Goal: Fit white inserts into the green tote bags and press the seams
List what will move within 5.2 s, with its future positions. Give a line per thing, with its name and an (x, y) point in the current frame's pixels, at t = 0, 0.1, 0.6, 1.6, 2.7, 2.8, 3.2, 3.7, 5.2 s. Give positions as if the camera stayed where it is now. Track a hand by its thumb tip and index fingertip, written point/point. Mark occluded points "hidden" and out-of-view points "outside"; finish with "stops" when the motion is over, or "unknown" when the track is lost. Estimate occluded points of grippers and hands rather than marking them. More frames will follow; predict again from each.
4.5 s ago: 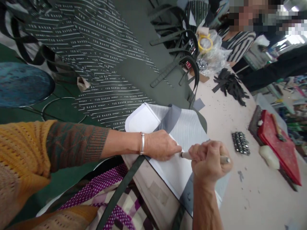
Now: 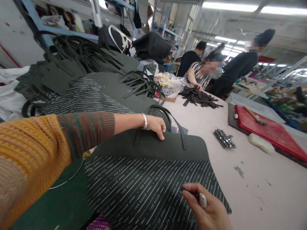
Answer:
white-handled setting tool: (203, 201) (201, 197) (185, 196) (180, 198) hidden hidden hidden (207, 180) (195, 181)
green tote panel with white backing: (156, 167) (161, 179) (161, 201) (163, 199) (170, 181) (171, 180) (173, 174) (170, 173) (172, 176)
left hand: (164, 140)/(159, 134) (172, 148)/(165, 144) (165, 172)/(164, 171) (168, 178)/(168, 180) unknown
right hand: (184, 191)/(184, 193) (182, 188)/(181, 190) (172, 194)/(171, 197) (171, 193)/(173, 199) (242, 176)/(246, 175) (243, 175)/(246, 174) (245, 169)/(248, 174) (192, 171)/(194, 178) (183, 173)/(181, 172)

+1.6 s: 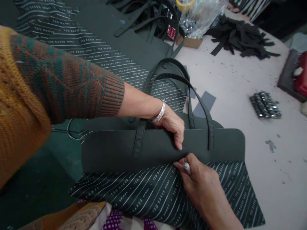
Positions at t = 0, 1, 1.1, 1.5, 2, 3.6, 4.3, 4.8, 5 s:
white-handled setting tool: (188, 169) hidden hidden hidden (230, 158) (210, 154) (198, 147) (207, 155) (206, 156)
green tote panel with white backing: (168, 169) (178, 153) (179, 151) (183, 145) (178, 143) (180, 146) (178, 141) stops
right hand: (178, 163)/(180, 169) (265, 148)/(269, 148) (267, 147)/(270, 147) (279, 144)/(278, 149) (209, 145)/(208, 151) (196, 145)/(191, 143) (187, 142)/(182, 142) (187, 142)/(189, 146) (186, 141)/(188, 145)

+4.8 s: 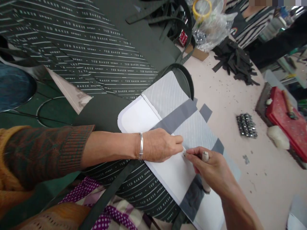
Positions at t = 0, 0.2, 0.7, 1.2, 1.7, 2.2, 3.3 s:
white-handled setting tool: (205, 169) (205, 170) (205, 161) (212, 171) (205, 165) (215, 166) (199, 134)
left hand: (174, 151)/(173, 151) (174, 152)/(173, 152) (173, 152)/(176, 153) (174, 156)/(181, 157) (172, 154)/(181, 158) (172, 156)/(178, 158) (177, 155)/(174, 154)
right hand: (187, 154)/(187, 157) (187, 153)/(186, 156) (192, 153)/(190, 156) (244, 169)/(243, 171) (236, 165)/(234, 168) (260, 168)/(245, 163) (191, 112)/(183, 117)

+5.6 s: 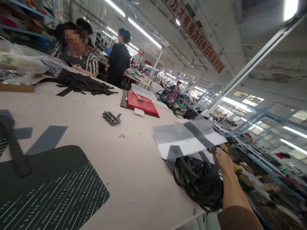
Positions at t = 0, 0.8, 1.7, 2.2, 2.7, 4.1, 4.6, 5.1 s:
white-handled setting tool: (216, 153) (106, 188) outside (3, 217) outside hidden hidden (131, 143)
green tote panel with white backing: (189, 136) (191, 152) stops
green tote panel with white backing: (43, 188) (43, 188) outside outside outside hidden hidden hidden
right hand: (210, 146)/(211, 151) (73, 200)/(74, 191) outside outside outside (131, 136)/(134, 135) unknown

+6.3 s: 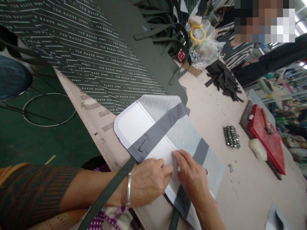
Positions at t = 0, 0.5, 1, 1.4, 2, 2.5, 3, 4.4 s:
white-handled setting tool: (179, 171) (220, 185) (185, 160) (187, 156) (214, 175) (195, 165) (198, 165) (177, 135)
green tote panel with white backing: (169, 152) (172, 157) (173, 158) (173, 154) (172, 156) (174, 155) (171, 150) (168, 151)
left hand: (165, 185)/(166, 178) (132, 228)/(124, 226) (133, 137)/(132, 137) (165, 161)/(165, 158) (166, 159)/(173, 157) (168, 158)/(172, 156) (168, 156)/(170, 156) (164, 155)/(161, 158)
right hand: (184, 163)/(175, 153) (204, 167)/(201, 161) (179, 155)/(176, 155) (180, 152)/(176, 156) (249, 165)/(240, 167) (220, 163)/(216, 166) (236, 165)/(222, 164) (170, 122)/(165, 128)

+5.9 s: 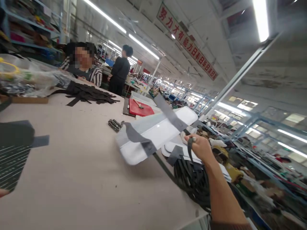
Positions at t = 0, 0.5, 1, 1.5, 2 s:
white-handled setting tool: (194, 140) (168, 157) (121, 188) (8, 229) outside
green tote panel with white backing: (156, 132) (152, 138) (145, 151) hidden hidden

